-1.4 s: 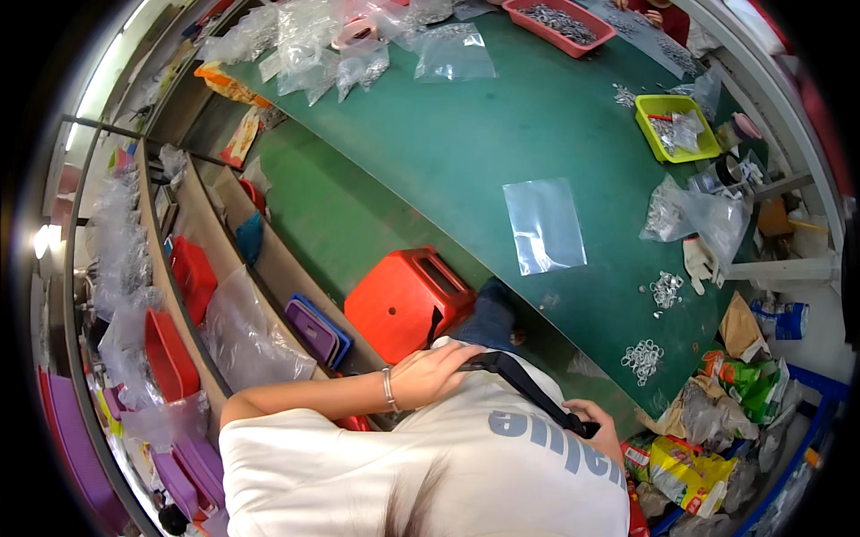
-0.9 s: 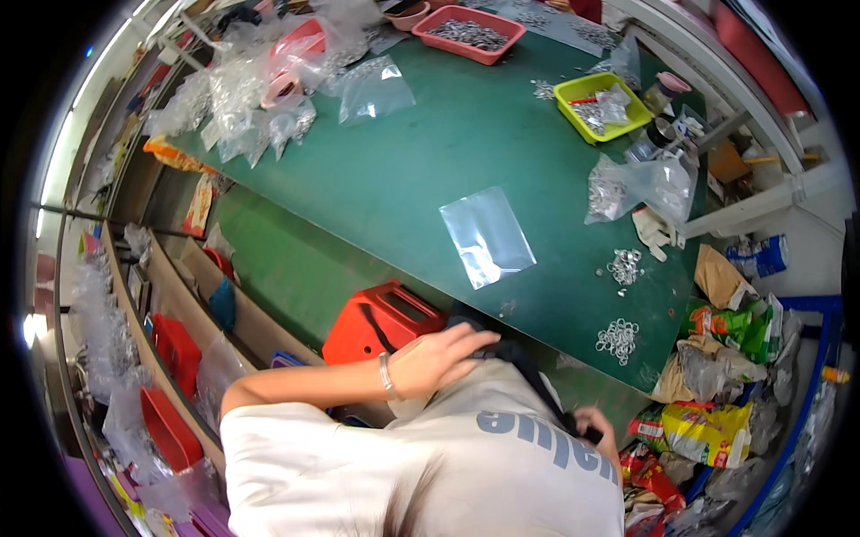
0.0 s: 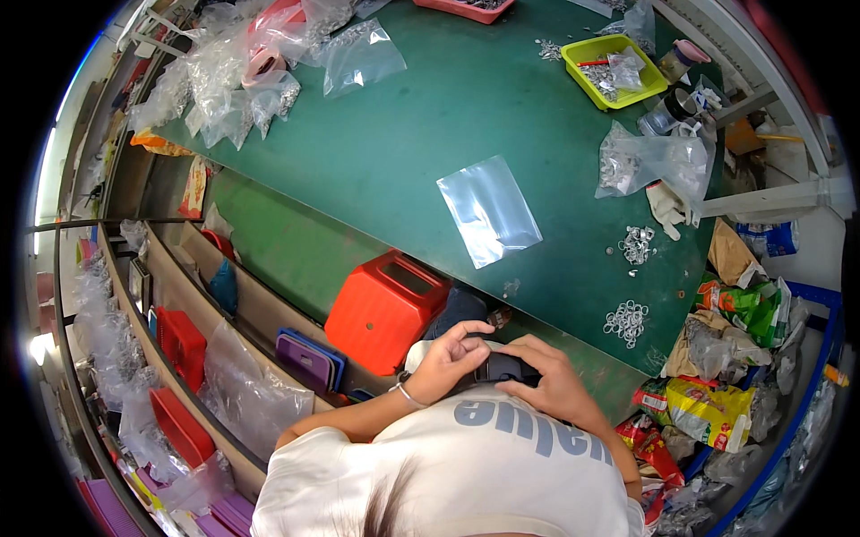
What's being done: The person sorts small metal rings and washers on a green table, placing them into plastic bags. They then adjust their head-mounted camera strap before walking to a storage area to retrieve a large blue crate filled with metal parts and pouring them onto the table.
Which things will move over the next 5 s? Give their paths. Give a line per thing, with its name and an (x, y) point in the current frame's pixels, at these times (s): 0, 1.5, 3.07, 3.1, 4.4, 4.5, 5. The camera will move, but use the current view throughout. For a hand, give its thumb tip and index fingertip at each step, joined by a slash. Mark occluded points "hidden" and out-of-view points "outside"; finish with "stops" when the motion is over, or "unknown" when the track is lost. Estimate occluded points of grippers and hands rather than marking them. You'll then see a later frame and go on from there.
left hand: (487, 357)/(494, 332) (490, 389)/(482, 356) (324, 256)/(355, 241) (317, 249)/(350, 234) (554, 359)/(545, 247) (555, 348)/(545, 253) (466, 369)/(463, 344)
right hand: (503, 387)/(504, 352) (497, 385)/(501, 361) (714, 304)/(699, 298) (723, 304)/(709, 296) (553, 304)/(557, 260) (547, 303)/(551, 258) (577, 409)/(575, 396)

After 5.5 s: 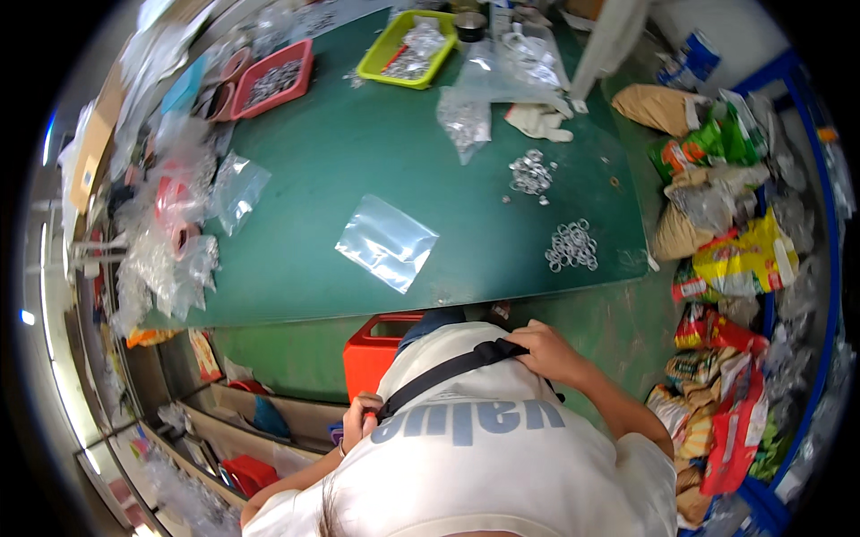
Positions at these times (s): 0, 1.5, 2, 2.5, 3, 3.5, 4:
clear plastic bag: (387, 243) (387, 243) (384, 241) (390, 240) (447, 237) (444, 224) (449, 222)
left hand: (372, 410)/(376, 405) (473, 345)/(480, 332) (422, 286)/(398, 266) (411, 275)/(409, 269) (410, 261)/(414, 247) (423, 250)/(428, 236) (440, 252)/(444, 238)
right hand: (514, 357)/(502, 343) (574, 351)/(571, 344) (549, 325)/(549, 313) (486, 293)/(484, 285) (474, 284)/(476, 277) (543, 246)/(564, 224) (555, 234)/(554, 226)

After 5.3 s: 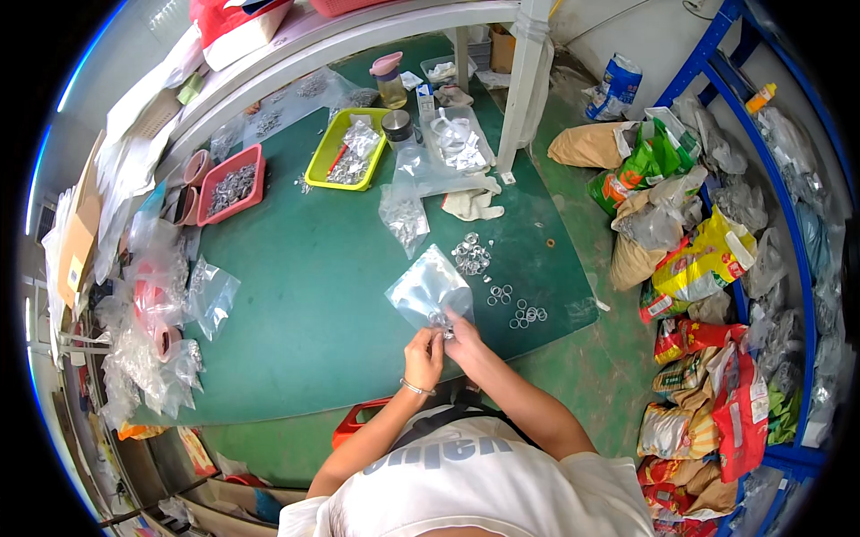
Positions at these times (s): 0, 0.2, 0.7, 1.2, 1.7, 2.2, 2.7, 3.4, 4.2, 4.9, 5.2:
clear plastic bag: (429, 290) (449, 308) (421, 309) (434, 315) (363, 309) (376, 311) (376, 311) (373, 310) (338, 335) (368, 444) (373, 513)
handful of metal rings: (443, 324) (449, 307) (417, 313) (410, 336) (364, 312) (354, 308) (354, 308) (352, 308) (335, 341) (393, 440) (404, 499)
small bunch of metal rings: (524, 313) (524, 313) (522, 311) (485, 300) (475, 313) (476, 319) (455, 347) (425, 385) hidden hidden hidden
left hand: (439, 333)/(441, 332) (425, 322)/(429, 321) (385, 307)/(390, 305) (422, 324)/(422, 321) (320, 304)/(322, 301) (435, 374)/(437, 370) (465, 364)/(480, 354) (435, 368)/(447, 366) (339, 362)/(314, 345) (387, 443)/(381, 433) (392, 505)/(386, 502)
right hand: (447, 304)/(439, 308) (437, 310)/(435, 305) (501, 322)/(537, 296) (481, 322)/(489, 297) (472, 333)/(472, 306) (474, 337)/(468, 315) (472, 378)/(470, 363) (420, 312)/(425, 302) (372, 326)/(379, 336) (346, 425)/(350, 423) (394, 500)/(389, 496)

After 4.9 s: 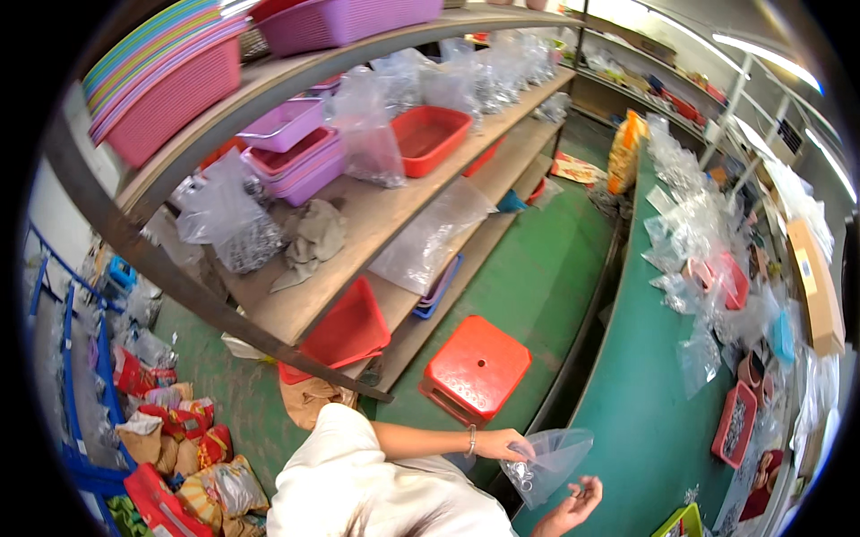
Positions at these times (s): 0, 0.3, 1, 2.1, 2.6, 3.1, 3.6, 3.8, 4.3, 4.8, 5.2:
clear plastic bag: (544, 460) (493, 399) (367, 169) (378, 171) (378, 171) (378, 171) hidden hidden hidden hidden hidden
handful of metal rings: (523, 473) (471, 426) (367, 187) hidden hidden hidden hidden hidden hidden hidden hidden
red plastic stool: (476, 369) (476, 369) (476, 369) (479, 370) (500, 342) (494, 328) (426, 365) (426, 365) hidden hidden hidden
left hand: (524, 462)/(532, 460) (476, 410)/(478, 399) (353, 365)/(356, 357) (372, 398)/(374, 398) (381, 416)/(385, 415) (363, 421)/(367, 417) (230, 480)/(215, 474) (235, 507)/(226, 505) (196, 427)/(200, 425) (196, 438)/(199, 442) (139, 325)/(141, 325)
right hand: (587, 491)/(581, 486) (483, 426)/(485, 415) (371, 177)/(370, 173) (483, 405)/(467, 408) (518, 385)/(504, 384) (439, 370)/(437, 373) (219, 476)/(222, 485) (278, 465)/(276, 462) (222, 405)/(224, 407) (177, 349)/(181, 351) (149, 306)/(151, 307)

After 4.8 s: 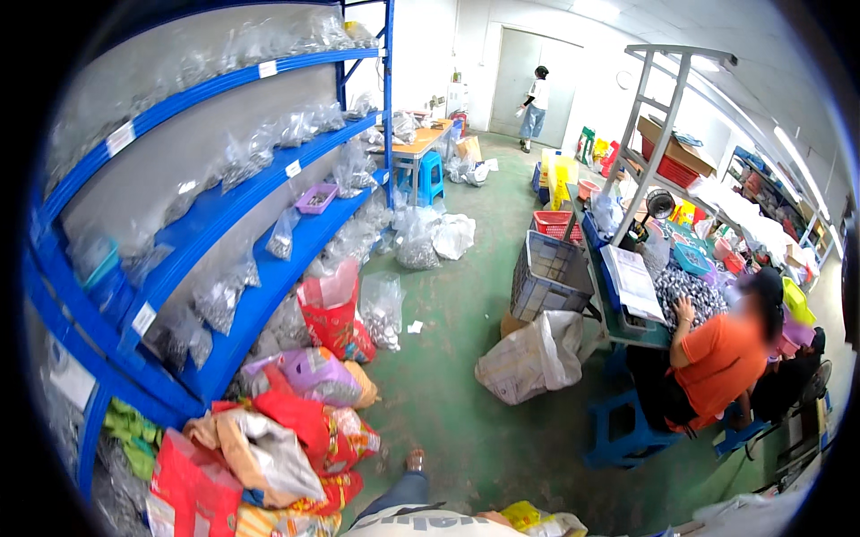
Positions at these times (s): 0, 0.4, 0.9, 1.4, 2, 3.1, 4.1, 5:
left hand: (336, 529)/(334, 532) (414, 318)/(416, 319) (390, 302)/(387, 303) (429, 203)/(429, 205) (478, 170)/(478, 173) (548, 162)/(541, 167) (557, 164)/(553, 165) (554, 157)/(551, 155)
right hand: (466, 523)/(464, 519) (480, 384)/(479, 384) (494, 271)/(492, 274) (498, 199)/(495, 202) (524, 168)/(523, 170) (562, 163)/(569, 167) (583, 167)/(584, 167) (567, 160)/(573, 161)

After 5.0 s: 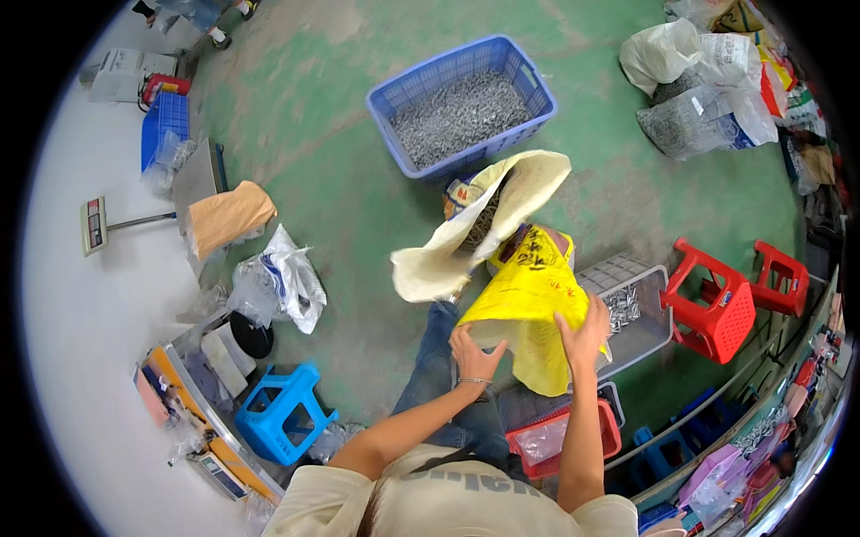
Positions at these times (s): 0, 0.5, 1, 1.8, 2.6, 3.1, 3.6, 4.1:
yellow woven sack: (531, 298) (529, 294) (515, 290) (553, 291) (552, 298) (538, 288) (527, 294) (473, 325)
cream and blue woven sack: (473, 226) (473, 226) (473, 226) (473, 226) (473, 226) (486, 211) (497, 192) (489, 210)
left hand: (499, 338)/(479, 322) (474, 322)/(460, 293) (427, 318)/(417, 299) (503, 321)/(505, 325) (510, 353)/(501, 343) (422, 258)/(408, 266) (407, 210)/(401, 230) (413, 290)/(401, 300)
right hand: (564, 320)/(594, 301) (576, 338)/(554, 335) (541, 342)/(541, 342) (539, 315)/(537, 319) (519, 337)/(502, 328) (518, 336)/(514, 344) (504, 332)/(499, 336) (443, 366)/(441, 361)

